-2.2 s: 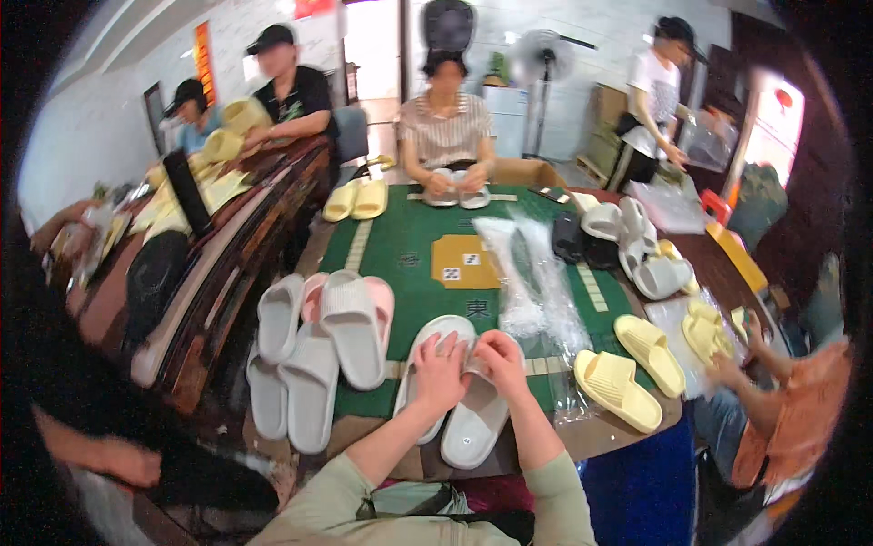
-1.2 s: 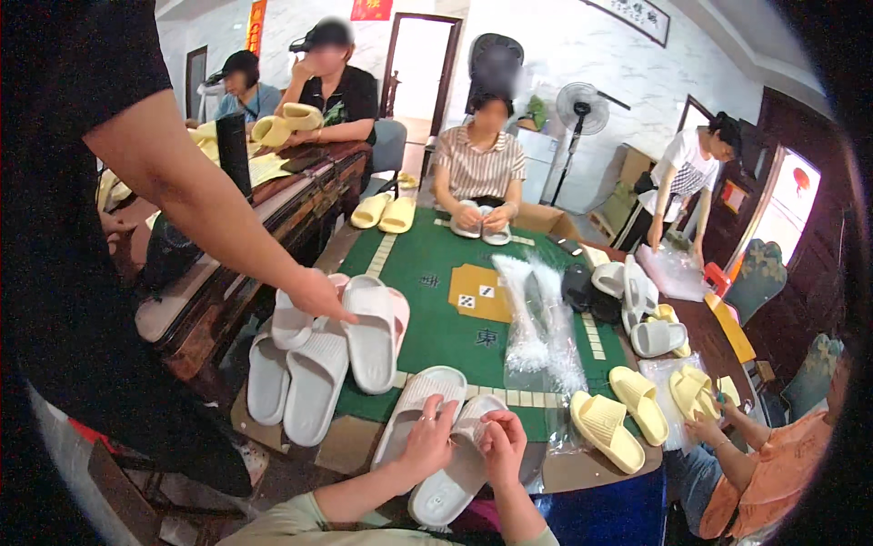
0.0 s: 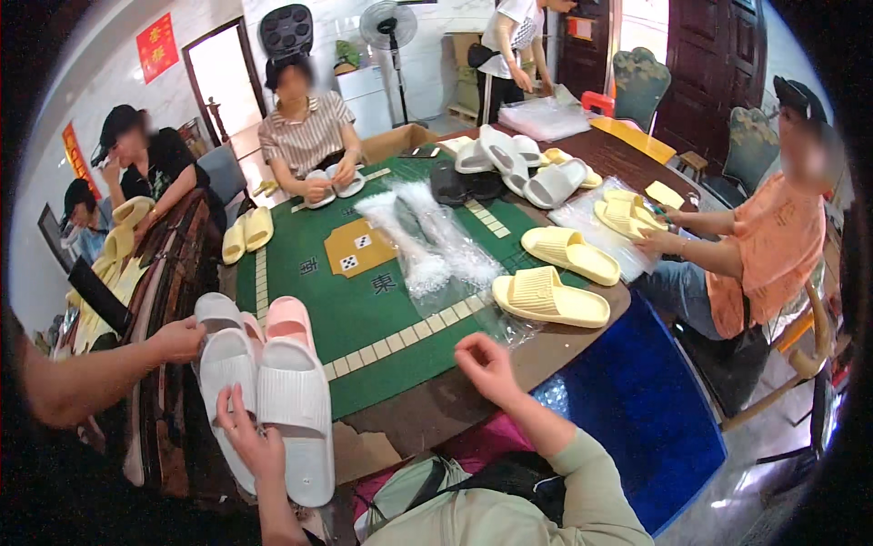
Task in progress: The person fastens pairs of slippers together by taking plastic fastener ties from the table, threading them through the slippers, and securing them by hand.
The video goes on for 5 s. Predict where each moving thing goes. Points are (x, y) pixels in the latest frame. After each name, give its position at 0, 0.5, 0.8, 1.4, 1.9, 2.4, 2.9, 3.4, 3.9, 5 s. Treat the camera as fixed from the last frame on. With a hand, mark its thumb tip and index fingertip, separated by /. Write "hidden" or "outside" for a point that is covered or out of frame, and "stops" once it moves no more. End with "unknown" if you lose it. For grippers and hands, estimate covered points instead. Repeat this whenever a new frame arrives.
light gray slipper: (229, 396) (219, 377) (216, 384) (228, 411) (232, 402) stops
light gray slipper: (295, 416) (285, 392) (276, 394) (281, 397) stops
yellow slipper: (551, 299) (554, 301) (549, 287) (494, 313) (379, 385) stops
yellow slipper: (570, 255) (572, 257) (566, 254) (502, 286) (433, 366) (436, 362) (430, 367) stops
thin clear plastic fastener tie: hidden hidden hidden hidden hidden (398, 343) (387, 332) (378, 353) (400, 343) (397, 333)
left hand: (264, 421)/(238, 387) (253, 411)/(239, 375) (244, 396)/(221, 361) (263, 401)/(221, 365) (403, 385)/(365, 342) (399, 362)/(395, 332) (375, 339)/(378, 335) (365, 343)/(371, 341) (383, 348)/(380, 346) (371, 320)/(377, 323)
right hand: (460, 353)/(462, 348) (573, 288)/(585, 253) (562, 270)/(571, 257) (505, 299)/(502, 285) (410, 372)/(421, 363) (415, 376)/(423, 361) (398, 326)/(404, 322) (391, 360)/(392, 352) (399, 312)/(402, 313) (415, 353)/(406, 335)

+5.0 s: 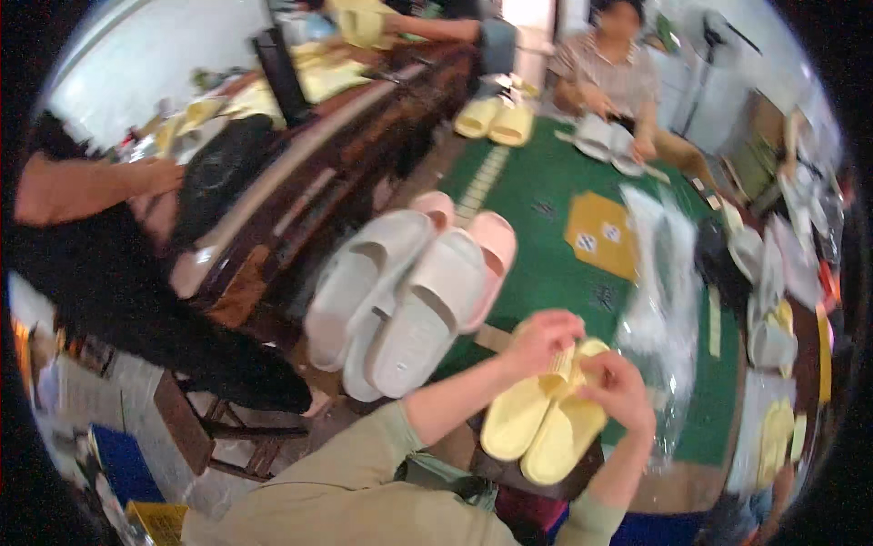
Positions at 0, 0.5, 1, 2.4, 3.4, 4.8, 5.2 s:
thin clear plastic fastener tie: (578, 358) (573, 360) (573, 360) (582, 331) (586, 329) stops
left hand: (569, 325)/(571, 331) (562, 317)/(564, 326) (560, 311)/(569, 334) (577, 335)/(581, 333) (582, 342)/(585, 339) stops
right hand: (575, 389)/(583, 365) (581, 398)/(587, 378) (586, 394)/(587, 387) (590, 346)/(589, 348) (592, 347)/(594, 350) stops

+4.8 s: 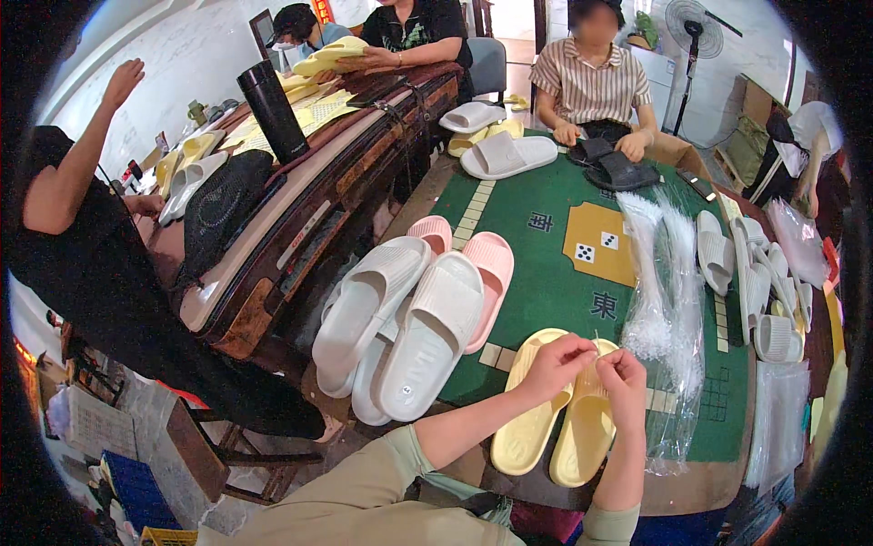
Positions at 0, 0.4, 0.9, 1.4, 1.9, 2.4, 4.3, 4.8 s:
yellow slipper: (532, 404) (532, 404) (532, 404) (532, 404) (534, 396) (533, 391) (362, 261) (366, 249)
yellow slipper: (585, 416) (585, 416) (585, 416) (585, 416) (585, 416) (581, 416) (405, 297) (415, 313)
yellow slipper: hidden hidden hidden hidden hidden hidden (669, 469) (561, 441)
left hand: (589, 353)/(592, 348) (591, 359)/(592, 355) (575, 345)/(580, 341) (573, 342)/(577, 339) (546, 421)/(543, 366) (568, 393)/(569, 358) (390, 263)/(356, 206) (372, 284)/(354, 234)
right hand: (600, 363)/(603, 367) (600, 365)/(604, 369) (593, 362)/(595, 365) (596, 358)/(594, 361) (600, 343)/(596, 346) (604, 377)/(604, 379) (718, 475)/(750, 445) (595, 408)/(604, 386)

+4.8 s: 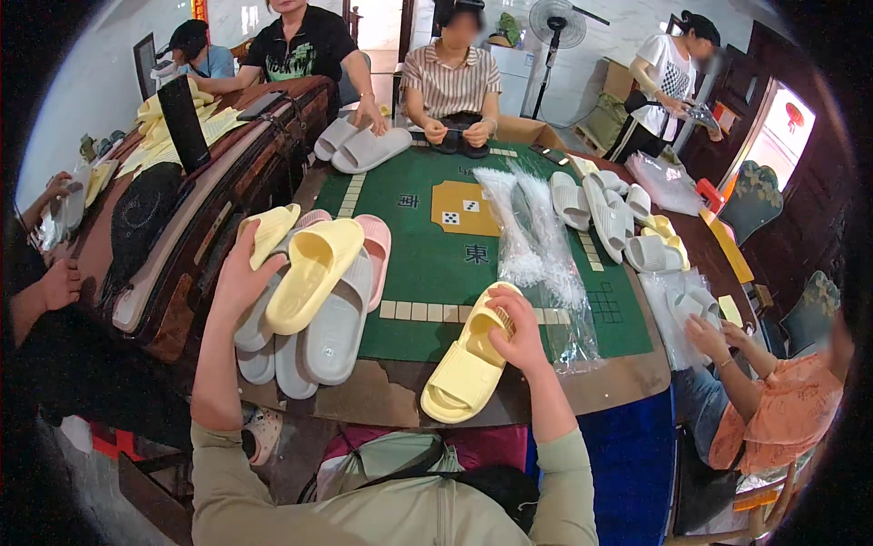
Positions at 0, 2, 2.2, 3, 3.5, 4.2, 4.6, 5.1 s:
yellow slipper: (472, 355) (481, 354) (483, 352) (520, 327) (529, 363) (491, 361) stops
yellow slipper: hidden hidden hidden (467, 368) (424, 376) (435, 357) stops
left hand: (279, 260)/(258, 221) (593, 542)/(709, 461) outside (451, 394)/(471, 380) (417, 367)/(424, 360) (436, 360)/(434, 339) stops
right hand: (493, 328)/(493, 306) (503, 326)/(507, 311) (503, 323)/(507, 309) (544, 320)/(558, 305) (544, 348)/(541, 335) (540, 335)/(540, 330) (534, 292)/(537, 288) (508, 291)/(507, 285)

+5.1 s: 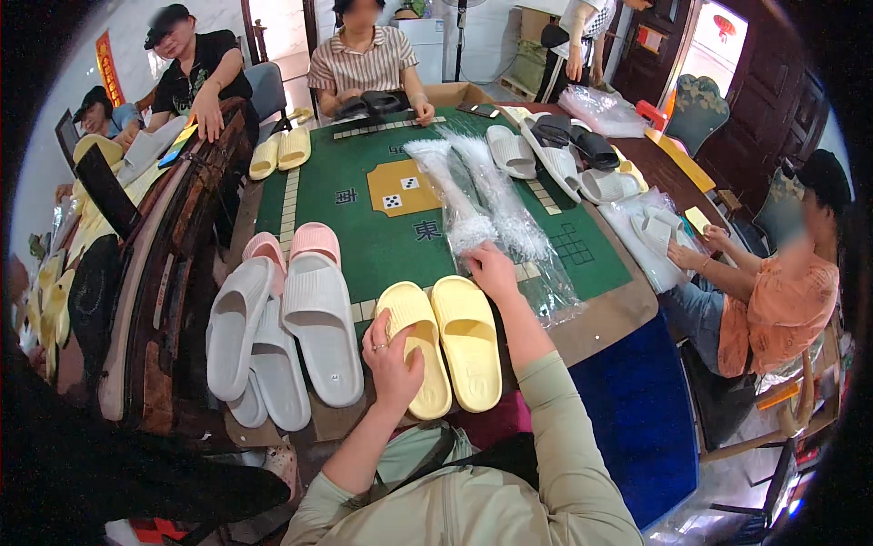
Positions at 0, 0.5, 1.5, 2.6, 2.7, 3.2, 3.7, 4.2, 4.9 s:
thin clear plastic fastener tie: hidden (474, 275) (448, 354) (415, 352) (411, 344) (427, 323) (506, 328) (456, 319) (442, 319)
left hand: (416, 352)/(412, 330) (415, 354)/(413, 331) (441, 361)/(442, 345) (399, 299)/(384, 303) (406, 291)/(386, 300) (407, 275)/(401, 274) (404, 276)/(401, 273) (439, 280)/(436, 274) (450, 296)/(445, 292)
right hand: (470, 260)/(467, 254) (481, 271)/(483, 269) (453, 358)/(451, 348) (432, 362)/(442, 366) (426, 347)/(438, 349) (443, 360)/(451, 363) (574, 336)/(567, 335) (477, 350)/(480, 349) (451, 322)/(449, 325)

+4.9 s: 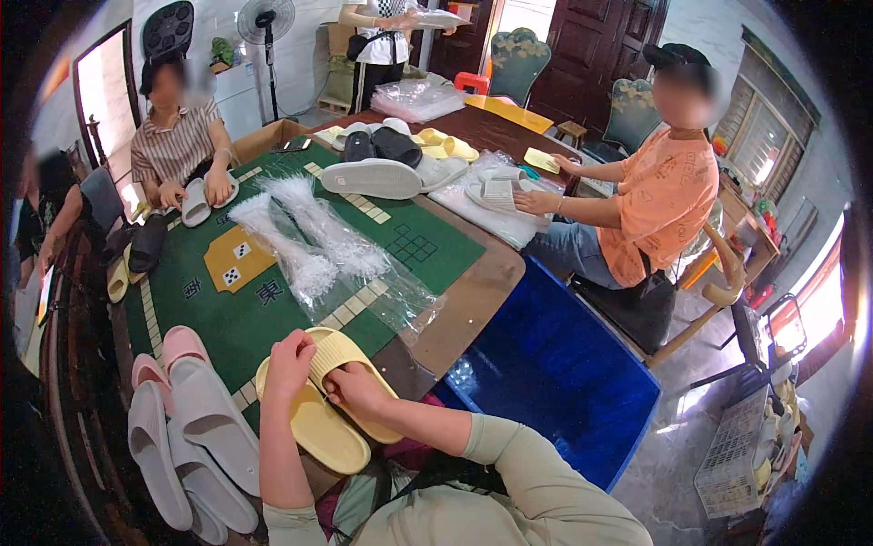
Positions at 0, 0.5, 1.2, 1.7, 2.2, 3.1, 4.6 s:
thin clear plastic fastener tie: (316, 371) (291, 343) (279, 339) (282, 327) (283, 330) (286, 332) (291, 335)
left hand: (313, 347)/(308, 345) (275, 325)/(273, 322) (272, 333)/(270, 331) (266, 332)/(271, 327) (276, 334)/(275, 327) (280, 337)/(279, 330) (288, 340)/(289, 341)
right hand: (326, 371)/(325, 374) (330, 374)/(326, 371) (293, 346)/(291, 338) (295, 332)/(295, 330) (296, 336)/(295, 335) stops

